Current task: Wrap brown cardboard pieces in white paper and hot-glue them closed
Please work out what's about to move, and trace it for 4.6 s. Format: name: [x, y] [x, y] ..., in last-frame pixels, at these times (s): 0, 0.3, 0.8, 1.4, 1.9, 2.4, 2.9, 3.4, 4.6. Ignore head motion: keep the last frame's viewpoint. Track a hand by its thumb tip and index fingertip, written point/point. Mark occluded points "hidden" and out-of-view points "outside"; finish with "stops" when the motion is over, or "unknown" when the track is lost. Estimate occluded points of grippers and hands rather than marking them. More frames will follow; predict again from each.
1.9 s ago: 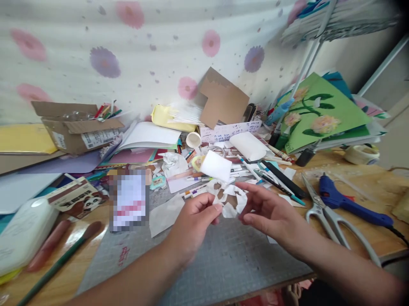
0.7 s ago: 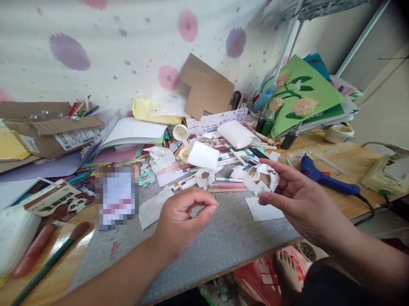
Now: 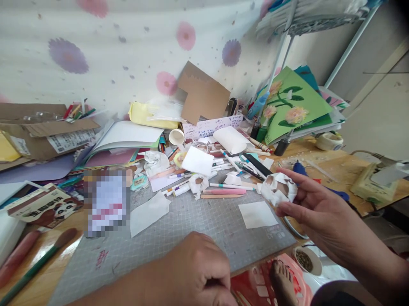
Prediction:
brown cardboard piece partly wrapped in white paper: [279, 189] [287, 173] [291, 178] [300, 186] [313, 182] [317, 182] [315, 180] [279, 180] [215, 218]
white paper sheet: [197, 162] [197, 162] [197, 162] [200, 162] [202, 159] [183, 122] [202, 162] [219, 203] [210, 224]
left hand: outside [222, 234]/[228, 236] [173, 170]/[181, 166] [188, 167]/[190, 160] [194, 152]/[193, 146] [181, 125]/[178, 120] [188, 169]/[197, 163] [202, 192]/[211, 191] [206, 196]/[212, 201]
right hand: [276, 203]/[276, 170] [286, 186]/[284, 156] [291, 193]/[283, 160] [303, 201]/[291, 167] [318, 197]/[302, 163] [319, 198]/[306, 164] [316, 196]/[304, 163] [282, 199]/[272, 162] [224, 231]/[209, 195]

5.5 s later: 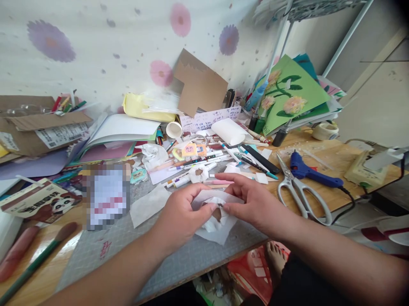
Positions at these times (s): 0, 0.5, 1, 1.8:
brown cardboard piece partly wrapped in white paper: [215, 212] [220, 186] [216, 192] [218, 198]
white paper sheet: [216, 218] [217, 193] [215, 196] [217, 202]
left hand: [218, 204]/[218, 196] [210, 186]/[217, 177] [209, 189]/[214, 179] [212, 190]/[218, 188]
right hand: [222, 207]/[214, 178] [229, 191]/[230, 171] [228, 197]/[228, 171] [227, 193]/[230, 171]

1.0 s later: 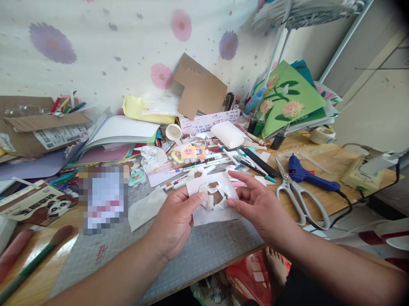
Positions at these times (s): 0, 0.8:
left hand: [208, 192]/[213, 182] [211, 193]/[217, 191]

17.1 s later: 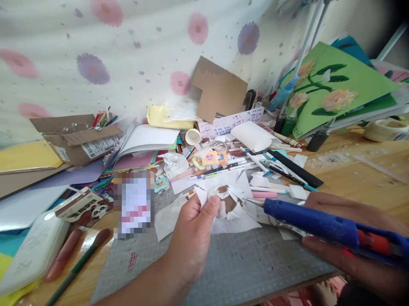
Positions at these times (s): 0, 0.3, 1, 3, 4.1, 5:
brown cardboard piece partly wrapped in white paper: [227, 201] [226, 202] [227, 203] [231, 203] [241, 217] [238, 218]
white paper sheet: [228, 207] [227, 205] [228, 206] [231, 207] [240, 221] [237, 222]
blue hot glue gun: [332, 229] [336, 232] [345, 238] [393, 172] [398, 182] [398, 182]
left hand: [217, 195]/[222, 181] [215, 193]/[219, 179] [218, 194]/[222, 181] [225, 194]/[229, 188] [233, 207]/[239, 197] [232, 207]/[237, 195]

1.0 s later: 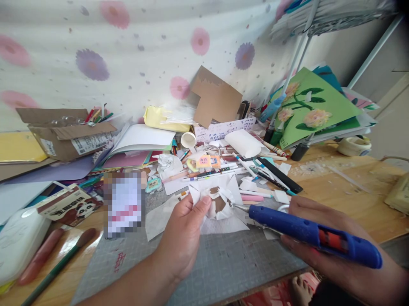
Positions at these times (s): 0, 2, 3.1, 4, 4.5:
brown cardboard piece partly wrapped in white paper: [218, 203] [222, 204] [230, 216] stops
white paper sheet: [219, 207] [221, 207] [228, 220] stops
blue hot glue gun: [313, 234] [355, 182] [350, 188] stops
left hand: [210, 195]/[215, 184] [217, 195]/[220, 190] [223, 207]/[229, 198] stops
right hand: [284, 240]/[294, 250] [345, 181]/[342, 178] [242, 221]/[248, 234] [234, 209]/[242, 215] [240, 196]/[241, 214]

